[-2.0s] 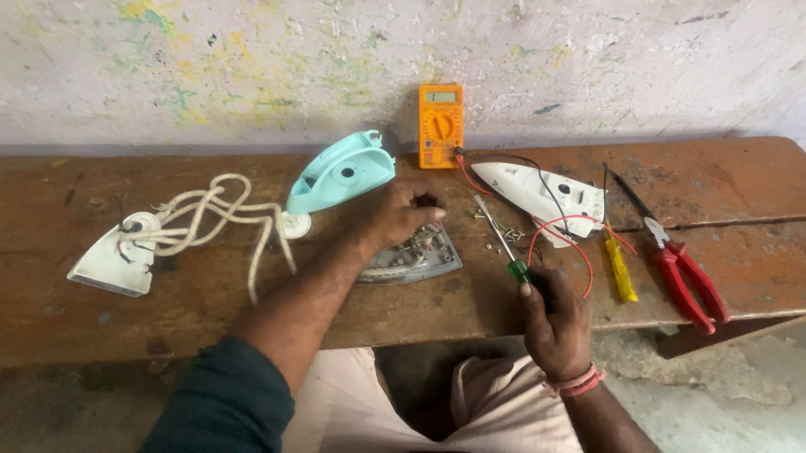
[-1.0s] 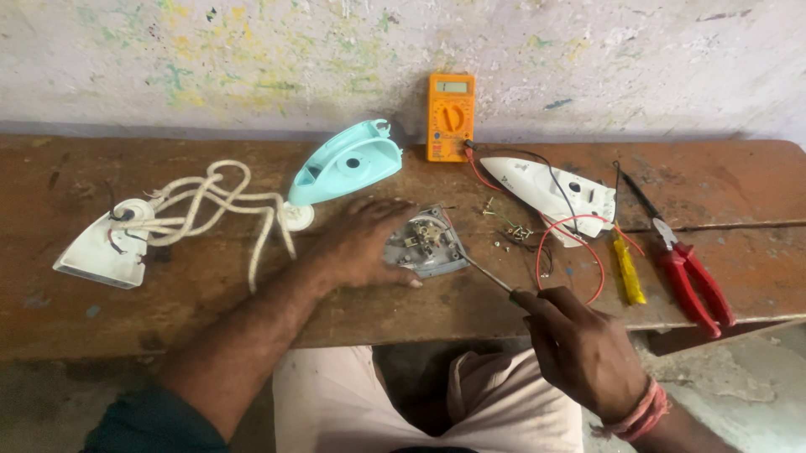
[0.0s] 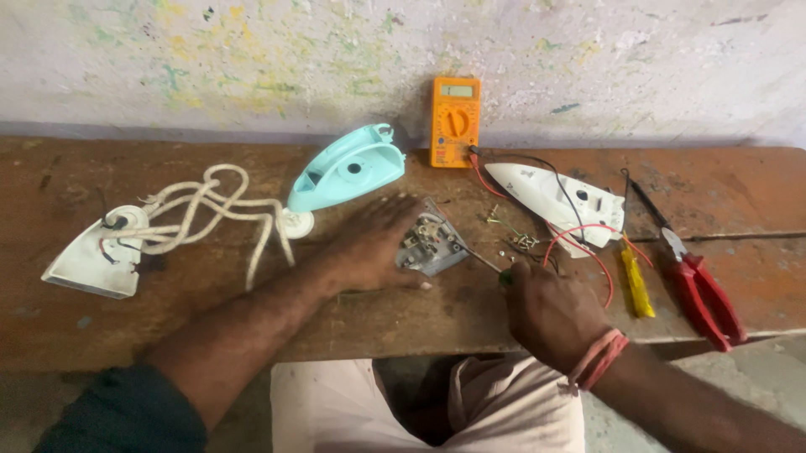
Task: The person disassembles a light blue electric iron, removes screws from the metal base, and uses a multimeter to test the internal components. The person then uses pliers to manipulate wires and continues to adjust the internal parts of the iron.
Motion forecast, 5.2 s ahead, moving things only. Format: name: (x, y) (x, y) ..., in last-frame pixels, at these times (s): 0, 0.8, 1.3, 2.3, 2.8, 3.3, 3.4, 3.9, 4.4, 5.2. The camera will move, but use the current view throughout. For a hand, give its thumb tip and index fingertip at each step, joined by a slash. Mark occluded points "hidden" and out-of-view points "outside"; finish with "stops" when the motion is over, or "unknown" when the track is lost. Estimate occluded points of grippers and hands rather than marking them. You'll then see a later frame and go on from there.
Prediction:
green-handled screwdriver: (499, 271) (498, 270) (491, 258) (486, 263) (489, 253) (480, 252) (482, 250) (491, 258) (489, 254) (496, 256)
right hand: (510, 289)/(522, 286) (508, 276)/(512, 288) (512, 276)/(496, 255) (508, 317)/(490, 265) (512, 278)/(496, 258) (507, 282)/(490, 254) (506, 283)/(488, 252) (509, 274)/(496, 253) (513, 283)/(495, 256) (515, 268)/(495, 251)

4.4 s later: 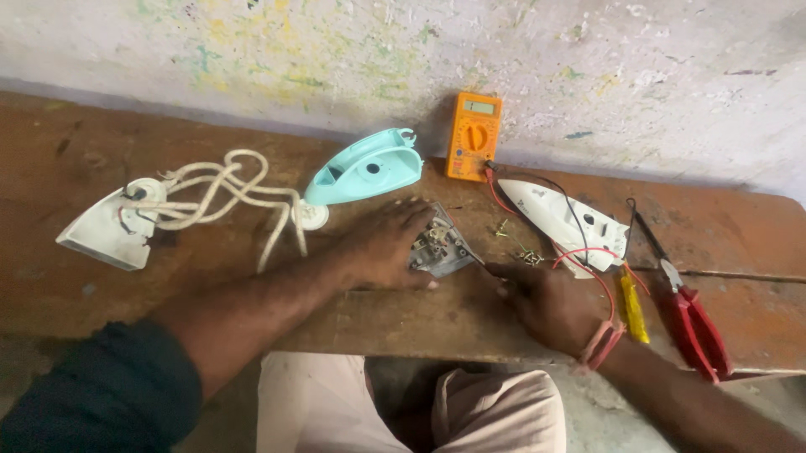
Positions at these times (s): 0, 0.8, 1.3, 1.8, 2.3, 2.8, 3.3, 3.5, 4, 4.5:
green-handled screwdriver: (487, 267) (493, 269) (485, 259) (485, 263) (490, 269) (509, 308) (484, 299) (495, 297) (476, 289) (474, 287)
metal iron soleplate: (428, 244) (428, 242) (429, 242) (428, 243) (428, 243) (423, 244) (414, 254) stops
left hand: (430, 286)/(429, 206) (431, 282)/(425, 204) (430, 283)/(426, 204) (428, 282)/(425, 202) (429, 284)/(425, 203) (415, 281)/(434, 207) (395, 279)/(426, 233) (394, 279)/(418, 217) (388, 275)/(408, 220) (390, 276)/(407, 218)
right hand: (507, 296)/(492, 269) (510, 282)/(492, 265) (496, 284)/(479, 257) (500, 281)/(486, 255) (505, 283)/(490, 265) (522, 333)/(508, 297) (501, 316)/(496, 297) (505, 318)/(501, 298) (494, 314)/(490, 293) (483, 287)/(492, 298)

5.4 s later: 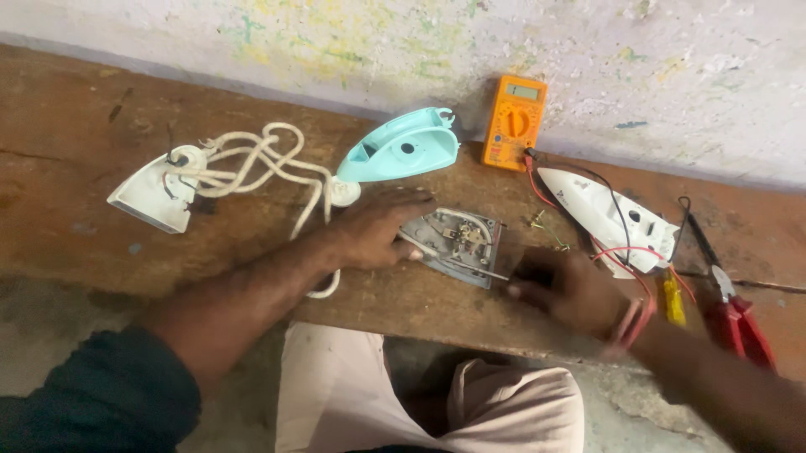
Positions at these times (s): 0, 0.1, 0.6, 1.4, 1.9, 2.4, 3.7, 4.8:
green-handled screwdriver: (502, 277) (508, 273) (503, 278) (498, 271) (509, 278) (607, 272) (537, 325) (513, 285)
left hand: (417, 254)/(437, 200) (417, 254)/(436, 201) (415, 256)/(434, 202) (415, 256)/(432, 203) (418, 256)/(435, 201) (420, 259)/(429, 179) (464, 294)/(468, 203) (456, 285)/(460, 194)
right hand: (516, 287)/(522, 282) (519, 300)/(526, 281) (515, 298)/(528, 277) (508, 277)/(532, 293) (513, 295)/(523, 279) (617, 293)/(630, 284) (550, 362)/(556, 350) (525, 336)/(517, 291)

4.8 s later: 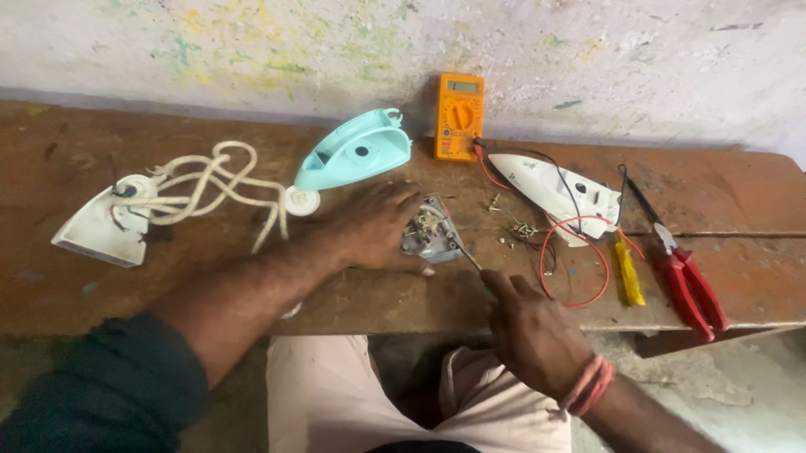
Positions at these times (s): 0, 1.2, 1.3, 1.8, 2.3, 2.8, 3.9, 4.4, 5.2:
green-handled screwdriver: (480, 269) (475, 258) (480, 261) (481, 253) (488, 259) (489, 260) (486, 247) stops
left hand: (429, 278)/(421, 190) (422, 261)/(418, 184) (423, 259)/(412, 185) (425, 260)/(411, 185) (424, 262)/(407, 183) (422, 261)/(408, 183) (424, 255)/(405, 181) stops
right hand: (497, 315)/(485, 274) (499, 309)/(487, 273) (495, 289)/(488, 260) (503, 290)/(487, 257) (494, 269)/(493, 262) (481, 272)/(499, 276) (498, 253)/(498, 266) (493, 263)/(506, 264) (494, 255)/(505, 270)

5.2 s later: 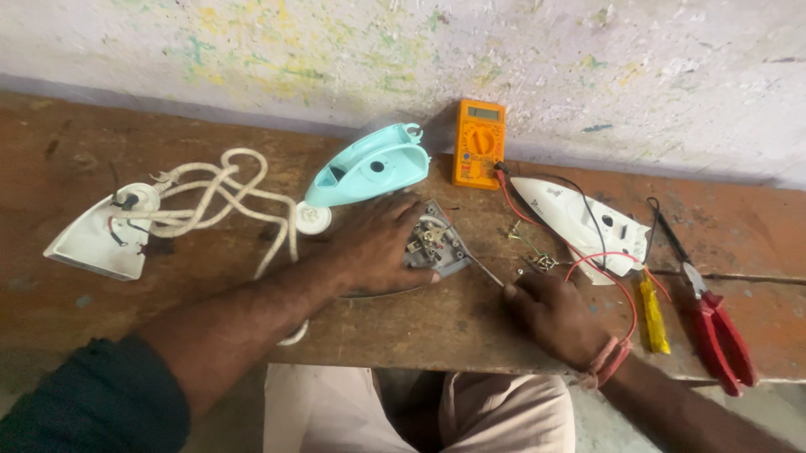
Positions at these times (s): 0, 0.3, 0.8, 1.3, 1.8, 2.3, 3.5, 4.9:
green-handled screwdriver: (499, 282) (498, 277) (510, 297) (532, 331) (531, 332) (513, 338) (357, 253) (395, 266)
metal iron soleplate: (424, 247) (424, 254) (435, 272) (423, 279) (420, 290) (419, 284) (440, 344) (440, 344)
red-handled pliers: (713, 322) (713, 322) (713, 322) (713, 322) (713, 322) (713, 322) (712, 308) (513, 356)
left hand: (433, 278)/(419, 200) (429, 280)/(418, 198) (432, 289)/(432, 198) (412, 293)/(413, 210) (392, 298)/(396, 227) (365, 266)/(403, 220) (393, 260)/(398, 254) (409, 277)/(416, 267)
right hand: (509, 286)/(519, 301) (509, 284)/(515, 276) (527, 316)/(523, 299) (556, 354)/(559, 336) (551, 365)/(554, 345) (535, 372)/(535, 346) (684, 324)/(724, 300) (521, 407)/(500, 386)

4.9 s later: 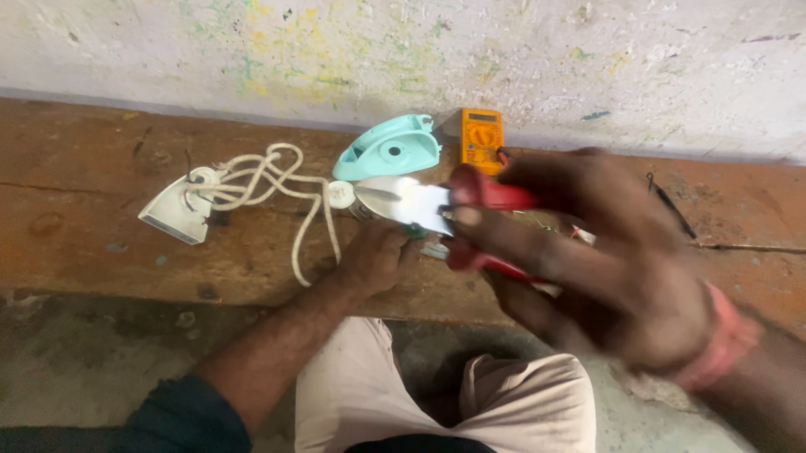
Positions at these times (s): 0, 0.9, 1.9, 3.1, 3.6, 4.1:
green-handled screwdriver: (414, 232) hidden (414, 222) (435, 209) (452, 168) (449, 185)
red-handled pliers: (485, 224) (457, 246) (519, 254) (484, 215) (504, 288) (505, 278)
left hand: (426, 241)/(433, 233) (424, 248)/(433, 233) (435, 236)/(436, 234) (441, 226)/(439, 220) (448, 212)/(431, 213) (430, 211)/(436, 211)
right hand: (495, 270)/(470, 228) (476, 277)/(422, 245) (514, 286)/(522, 232) (490, 261)/(467, 198) (513, 317)/(494, 282) (509, 305)/(502, 255)

